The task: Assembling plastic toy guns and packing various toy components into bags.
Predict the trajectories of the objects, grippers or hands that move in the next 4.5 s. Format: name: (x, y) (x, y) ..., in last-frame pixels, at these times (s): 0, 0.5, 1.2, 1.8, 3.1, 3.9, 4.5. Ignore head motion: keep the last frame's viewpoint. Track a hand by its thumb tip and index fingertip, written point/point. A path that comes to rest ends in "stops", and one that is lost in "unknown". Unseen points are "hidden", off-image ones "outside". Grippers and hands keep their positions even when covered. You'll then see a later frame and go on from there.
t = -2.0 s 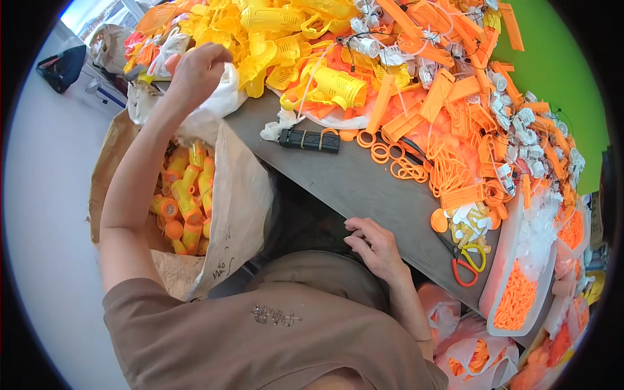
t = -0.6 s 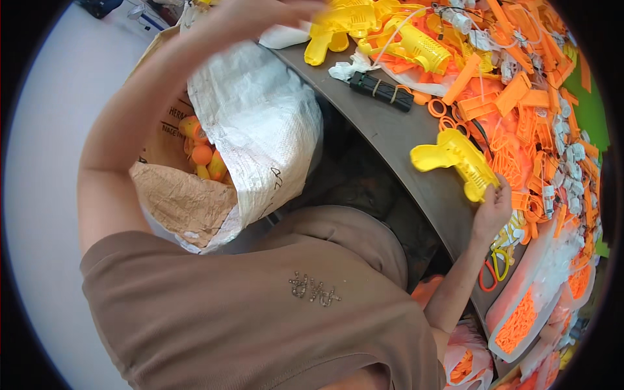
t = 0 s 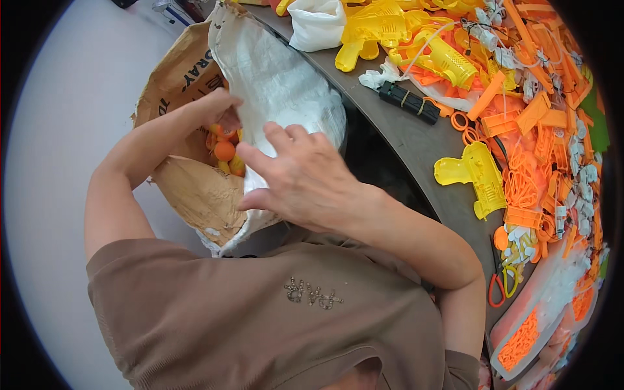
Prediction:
large brown and white sack of toy guns: (234, 132) (253, 110) (271, 107) (260, 103) (252, 104) (255, 109) (264, 110)
left hand: (246, 102)/(242, 110) (312, 18)/(317, 19) (317, 74)/(319, 68) (341, 60)/(335, 55) (289, 197)/(294, 176) (242, 13)/outside (240, 21)/(245, 18)
right hand: (253, 199)/(251, 147) (368, 134)/(360, 103) (392, 134)/(391, 109) (336, 87)/(356, 85) (347, 70)/(347, 83) (351, 94)/(363, 103) (369, 107)/(378, 109)

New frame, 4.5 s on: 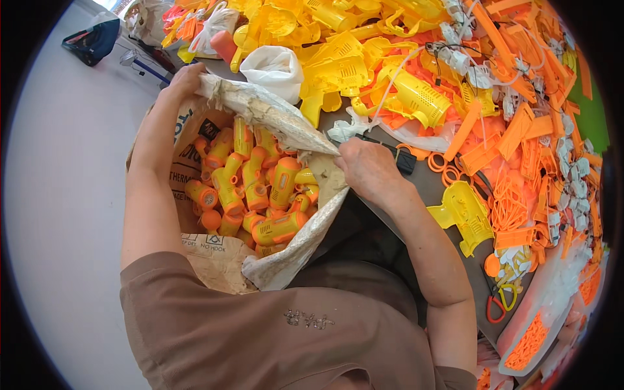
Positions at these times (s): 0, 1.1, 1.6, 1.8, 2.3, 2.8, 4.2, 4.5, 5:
large brown and white sack of toy guns: (239, 180) (257, 218) stops
yellow toy gun half shell: (465, 214) (470, 226) (462, 247) (495, 263) (463, 227) (468, 240) stops
white motor mechanism with clear tube: hidden hidden hidden hidden (560, 230) (594, 206) (577, 173) (541, 164) (505, 214)
left hand: (199, 80)/(204, 76) (430, 239)/(441, 223) (507, 261)/(510, 239) (517, 268)/(518, 257) (435, 262)/(453, 240) (520, 210)/(520, 197) (579, 123)/(580, 120) (548, 172)/(551, 155) (499, 236)/(505, 212)
right hand: (340, 165)/(350, 163) (457, 291)/(464, 287) (459, 252)/(471, 241) (520, 255)/(533, 248) (573, 220)/(573, 220) unknown

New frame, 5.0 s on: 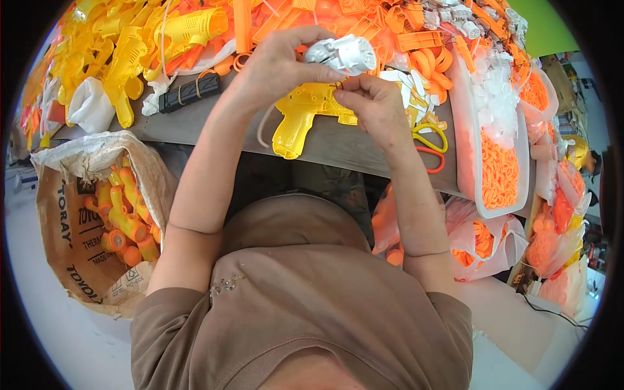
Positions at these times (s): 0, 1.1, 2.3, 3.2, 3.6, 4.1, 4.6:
white motor mechanism with clear tube: (341, 55) (325, 71) (342, 73) (342, 88) (340, 87) (354, 89) (348, 93)
orange rectangular battery holder: hidden (359, 44) (359, 44) (359, 44) (359, 44) (359, 44) (317, 3)
left hand: (341, 75)/(338, 52) (330, 90)/(319, 74) (341, 95)/(334, 75) (331, 100)/(331, 74) (328, 101)/(320, 76) (350, 68)/(342, 59) (321, 30)/outside
right hand: (335, 95)/(337, 93) (337, 106)/(347, 113) (340, 106)/(343, 98) (333, 131)/(328, 107) (347, 94)/(356, 70) (364, 95)/(366, 73) (366, 94)/(365, 75)

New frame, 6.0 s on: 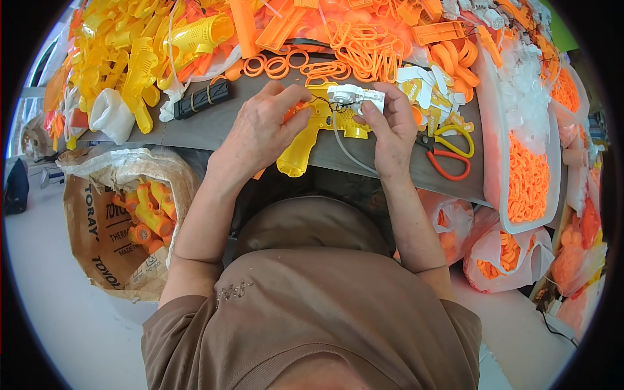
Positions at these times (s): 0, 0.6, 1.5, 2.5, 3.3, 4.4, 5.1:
white motor mechanism with clear tube: (356, 98) (357, 99) (359, 99) (354, 98) (336, 95) (329, 94) (308, 93)
orange rectangular battery holder: (273, 146) (267, 147) (299, 135) (298, 135) (281, 156) (277, 164) (275, 165)
left hand: (307, 114)/(304, 97) (300, 114)/(290, 99) (316, 101)/(313, 85) (315, 103)/(316, 86) (320, 105)/(311, 92) (308, 114)/(310, 103) (298, 110)/(292, 79)

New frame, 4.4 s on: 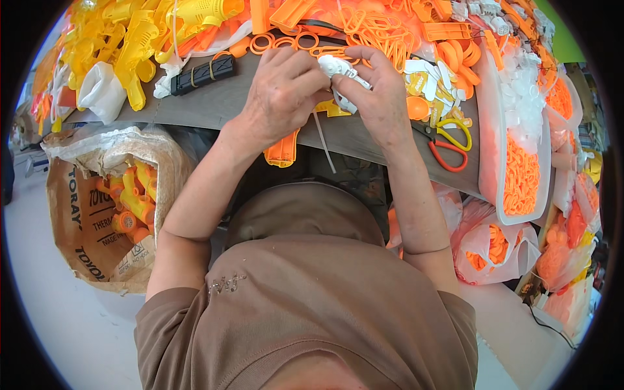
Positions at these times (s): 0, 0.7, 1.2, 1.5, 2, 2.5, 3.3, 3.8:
yellow toy gun half shell: (330, 105) (330, 105) (320, 106) (328, 87) (325, 74) (315, 66) (317, 78) (352, 101)
white motor mechanism with clear tube: (341, 76) (320, 74) (313, 72) (307, 70) (312, 54) (304, 42) (314, 53) (365, 82)
orange rectangular battery holder: (282, 144) (280, 145) (270, 147) (274, 133) (279, 119) (284, 114) (281, 121) (292, 135)
left hand: (317, 95)/(323, 84) (307, 91)/(307, 57) (303, 89)/(298, 56) (299, 82)/(297, 45) (303, 73)/(307, 38) (300, 72)/(304, 36) (296, 77)/(303, 55) (343, 91)/(362, 67)
right hand: (338, 78)/(344, 57) (338, 124)/(334, 70) (327, 134)/(326, 64) (329, 114)/(331, 46) (323, 94)/(330, 19) (337, 96)/(341, 11) (309, 95)/(337, 27) (356, 118)/(372, 62)

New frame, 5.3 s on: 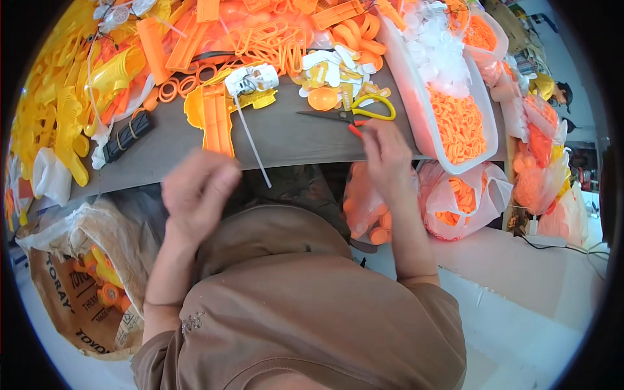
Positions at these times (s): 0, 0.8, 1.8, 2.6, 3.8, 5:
scissors with red and yellow handles: (357, 116) (326, 193) (301, 204) (303, 205) (355, 127) (355, 127)
left hand: (233, 172)/(232, 166) (267, 179)/(276, 176) (267, 180)/(280, 172) (266, 180)/(279, 172) (40, 172)/(37, 171) (272, 145)/(274, 134)
right hand: (371, 136)/(368, 121) (326, 216)/(323, 170) (300, 220)/(292, 192) (295, 222)/(293, 193) (294, 164)/(282, 148) (313, 132)/(312, 119)

